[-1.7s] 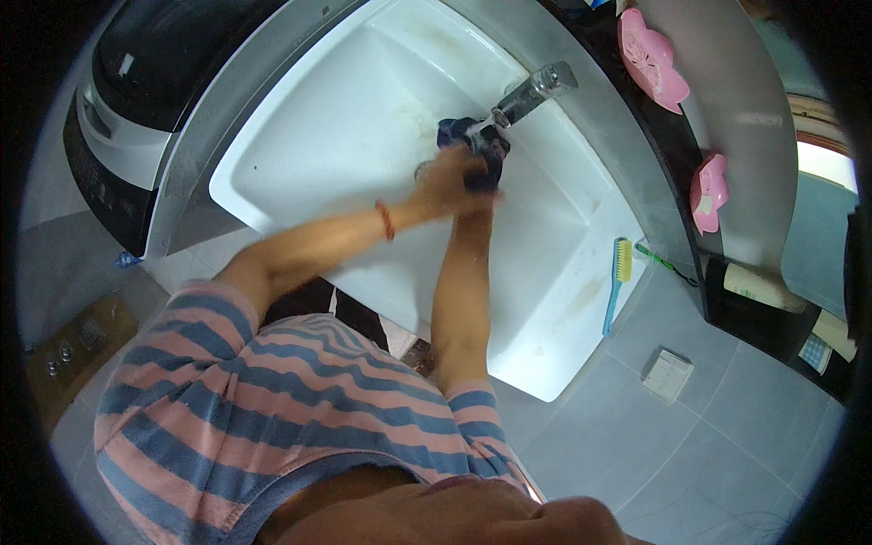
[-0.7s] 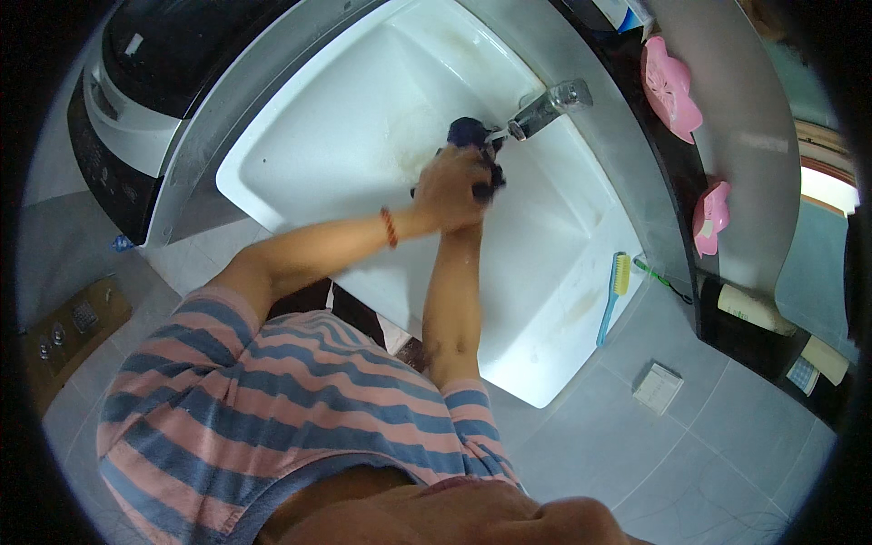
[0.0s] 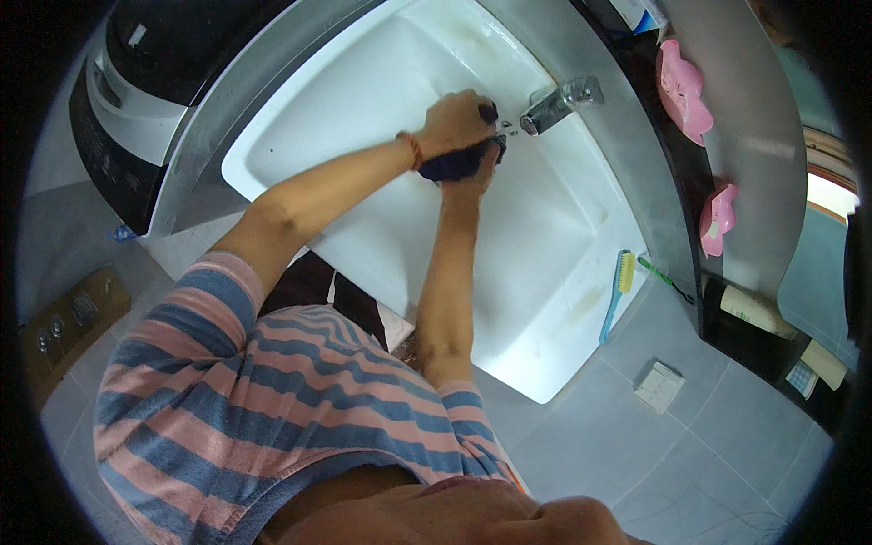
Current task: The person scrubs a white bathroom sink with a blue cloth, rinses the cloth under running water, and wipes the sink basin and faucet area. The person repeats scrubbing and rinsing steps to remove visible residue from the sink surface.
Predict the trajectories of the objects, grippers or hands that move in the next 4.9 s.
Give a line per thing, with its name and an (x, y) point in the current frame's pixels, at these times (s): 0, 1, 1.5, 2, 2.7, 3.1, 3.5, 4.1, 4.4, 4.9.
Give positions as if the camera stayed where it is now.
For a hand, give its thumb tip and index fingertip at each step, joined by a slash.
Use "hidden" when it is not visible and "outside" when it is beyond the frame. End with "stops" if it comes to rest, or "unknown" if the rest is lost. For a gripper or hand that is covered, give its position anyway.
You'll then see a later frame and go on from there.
dark blue cloth: (461, 158) (397, 141) (449, 177) (429, 170) (433, 177) (436, 186) (468, 183) (462, 178) (459, 183) (491, 208)
left hand: (497, 134)/(489, 125) (381, 153)/(412, 80) (480, 172)/(482, 142) (521, 184)/(515, 169) (522, 143)/(509, 143) (510, 127)/(498, 122) (429, 148)/(447, 121) (531, 192)/(515, 188) (490, 135)/(486, 131) (516, 253)/(516, 232)
right hand: (501, 142)/(484, 126) (454, 133)/(430, 119) (537, 181)/(501, 152) (513, 160)/(499, 144) (503, 148)/(482, 136) (468, 159)/(451, 152) (530, 216)/(517, 188) (510, 170)/(496, 150) (496, 164)/(485, 150) (537, 204)/(516, 180)

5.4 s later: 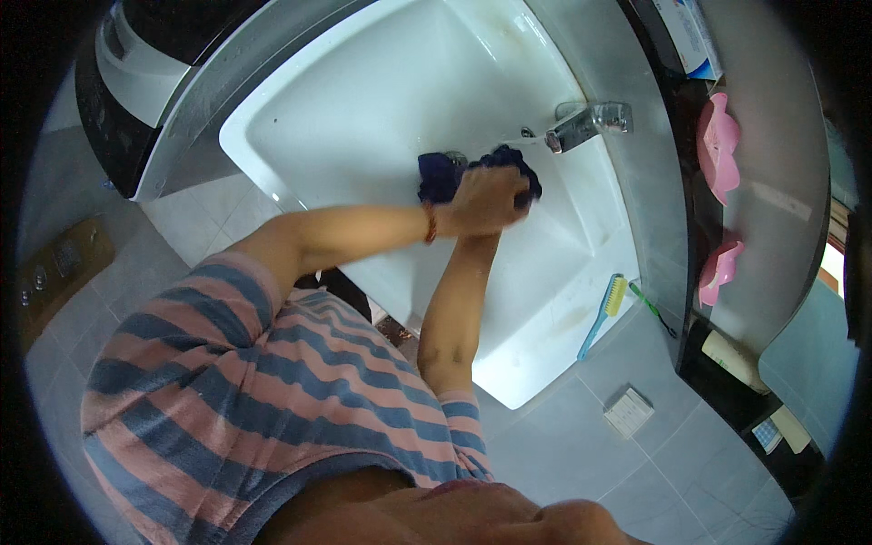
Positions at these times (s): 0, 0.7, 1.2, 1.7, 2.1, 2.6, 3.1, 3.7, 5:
dark blue cloth: (480, 170) (452, 183) (479, 183) (481, 161) (488, 161) (460, 231) (471, 215) (478, 180) (469, 187)
left hand: (523, 190)/(516, 182) (508, 131)/(499, 123) (502, 231)/(509, 213) (517, 174)/(518, 160) (512, 156)/(506, 140) (472, 255)/(486, 210) (499, 152)/(505, 145) (516, 168)/(505, 153) (443, 110)/(457, 94)
right hand: (504, 160)/(491, 142) (477, 159)/(475, 146) (528, 182)/(510, 155) (513, 153)/(499, 138) (507, 153)/(496, 141) (523, 205)/(492, 174) (533, 212)/(521, 186) (484, 160)/(473, 149) (523, 202)/(533, 190)

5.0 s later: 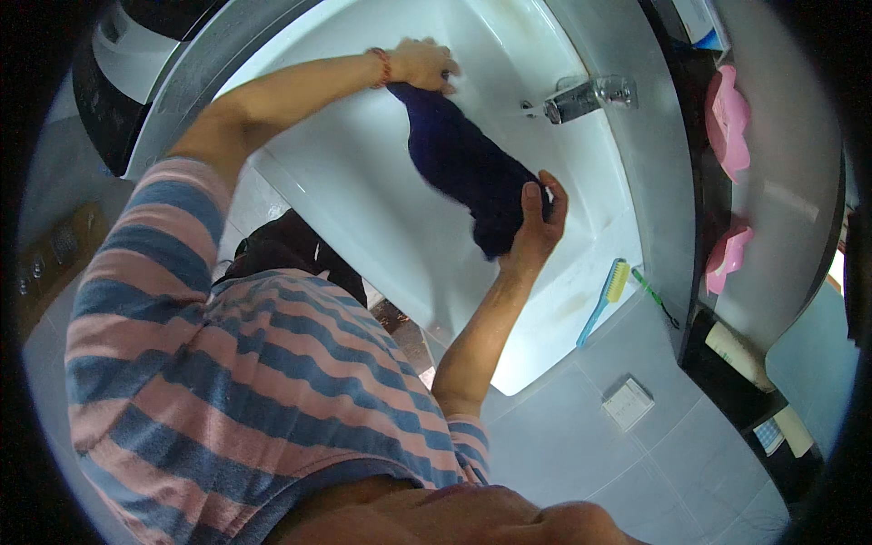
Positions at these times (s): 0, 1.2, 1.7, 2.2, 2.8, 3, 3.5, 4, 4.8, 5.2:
dark blue cloth: (470, 166) (387, 134) (359, 111) (413, 54) (406, 158) (381, 151) (344, 129) (330, 119) (430, 87) (397, 81)
left hand: (448, 88)/(463, 73) (419, 33)/(479, 42) (443, 91)/(446, 79) (440, 93)/(448, 60) (363, 139)/(435, 74) (360, 15)/(432, 43) (435, 97)/(430, 91) (405, 93)/(413, 79) (422, 31)/outside (336, 31)/outside
right hand: (526, 183)/(536, 172) (475, 126)/(440, 91) (362, 81)/(351, 80) (347, 93)/(372, 73) (465, 123)/(412, 78) (464, 118)/(414, 66) (372, 83)/(370, 79) (353, 76)/(373, 71) (349, 167)/(364, 127) (317, 236)/(356, 210)

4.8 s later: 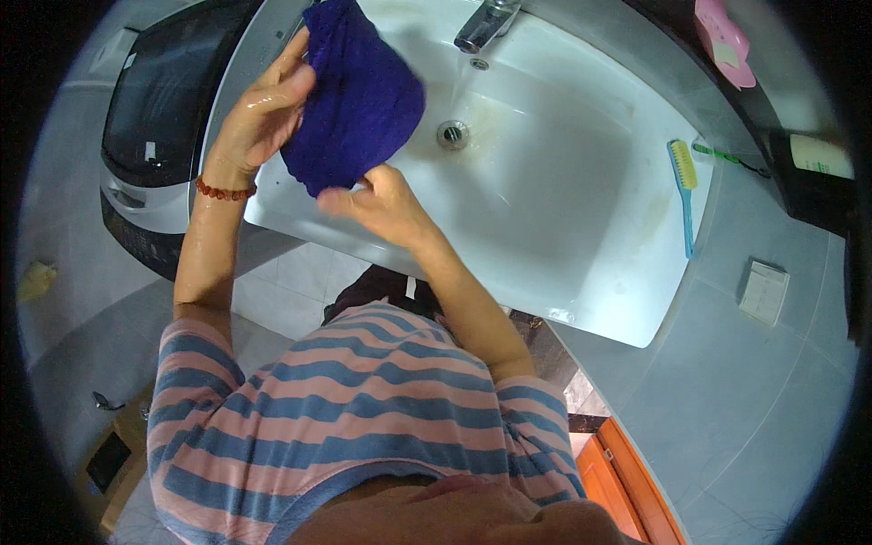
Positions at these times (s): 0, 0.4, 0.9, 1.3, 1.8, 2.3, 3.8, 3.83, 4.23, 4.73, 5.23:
dark blue cloth: (352, 102) (312, 115) (430, 136) (415, 148) (437, 132) (416, 148) (427, 145) (427, 144) (421, 119) (438, 116) (427, 119)
left hand: (300, 78)/(314, 43) (252, 117)/(251, 57) (413, 74)/(417, 68) (451, 73)/(444, 79) (430, 76)/(438, 79) (476, 108)/(468, 101) (472, 108)/(473, 84) (473, 124)/(477, 85) (430, 59)/(427, 53) (449, 72)/(440, 81) (422, 73)/(417, 84)
right hand: (334, 190)/(338, 160) (325, 246)/(349, 215) (514, 114)/(477, 109) (465, 89)/(446, 90) (486, 89)/(482, 93) (477, 93)/(456, 92) (475, 80)/(453, 89) (477, 74)/(454, 84) (510, 128)/(474, 137) (458, 99)/(445, 93) (450, 100)/(435, 100)

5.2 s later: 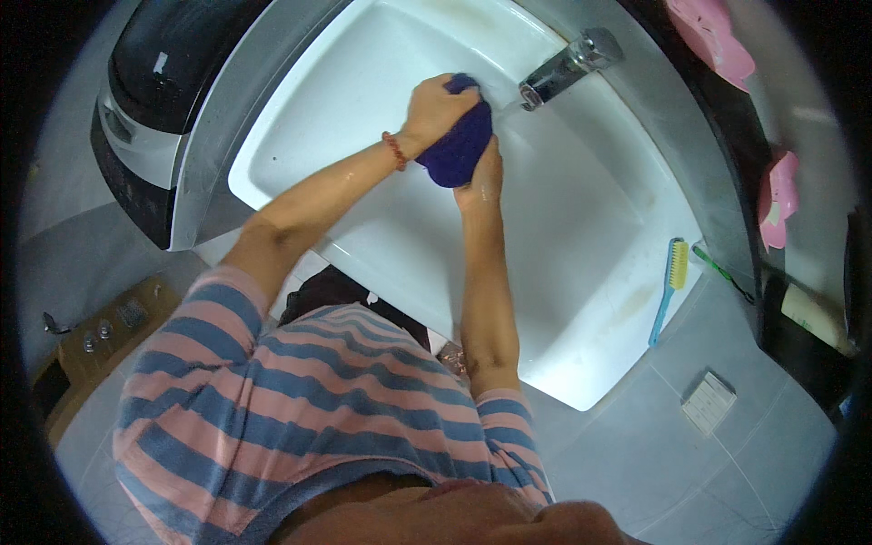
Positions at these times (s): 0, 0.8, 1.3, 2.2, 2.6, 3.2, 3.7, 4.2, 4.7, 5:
dark blue cloth: (459, 139) (480, 129) (516, 162) (502, 166) (499, 169) (505, 166) (482, 158) (459, 168) (450, 171) (451, 164)
left hand: (476, 94)/(466, 101) (500, 148)/(502, 113) (526, 185)/(520, 181) (523, 156)/(519, 157) (497, 144)/(498, 152) (511, 144)/(504, 145) (448, 141)/(468, 121) (535, 196)/(528, 184) (515, 136)/(502, 138) (441, 156)/(483, 107)
right hand: (490, 128)/(474, 119) (528, 173)/(483, 165) (536, 153)/(522, 142) (528, 152)/(510, 133) (542, 163)/(545, 155) (509, 152)/(497, 137) (518, 148)/(519, 142) (564, 163)/(529, 144) (514, 137)/(492, 127) (481, 124)/(481, 134)

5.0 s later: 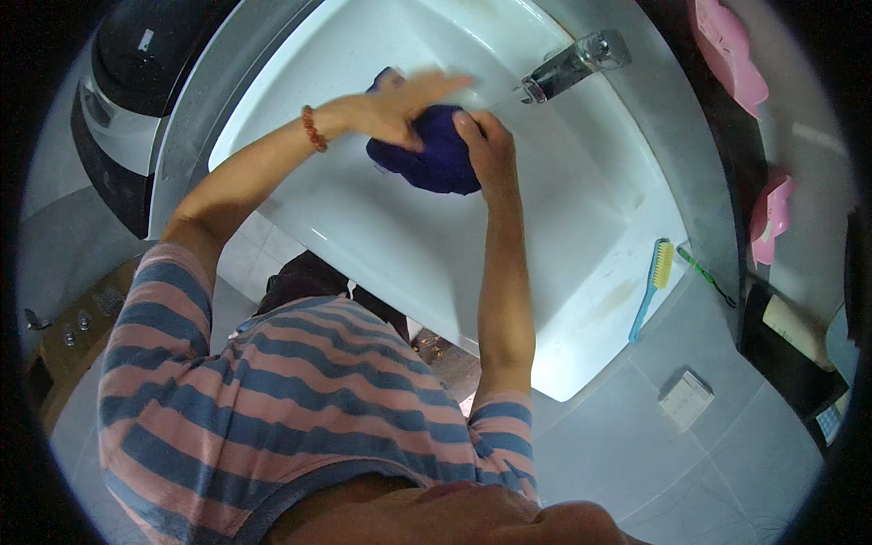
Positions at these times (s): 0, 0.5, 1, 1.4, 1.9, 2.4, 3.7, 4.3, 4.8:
dark blue cloth: (432, 150) (430, 88) (501, 244) (491, 258) (480, 259) (407, 194) (362, 194) (389, 103) (378, 186)
left hand: (421, 141)/(466, 90) (463, 16)/(476, 35) (443, 153)/(468, 145) (429, 169)/(446, 154) (436, 174)/(456, 160) (509, 149)/(496, 144) (401, 160)/(443, 142) (456, 51)/(438, 36) (363, 248)/(365, 174)
right hand: (465, 108)/(464, 118) (487, 96)/(441, 80) (514, 262)/(494, 224) (513, 267)/(497, 233) (533, 259)/(518, 210) (425, 167)/(409, 163) (446, 145)/(463, 154) (351, 139)/(409, 108) (403, 155)/(367, 148)

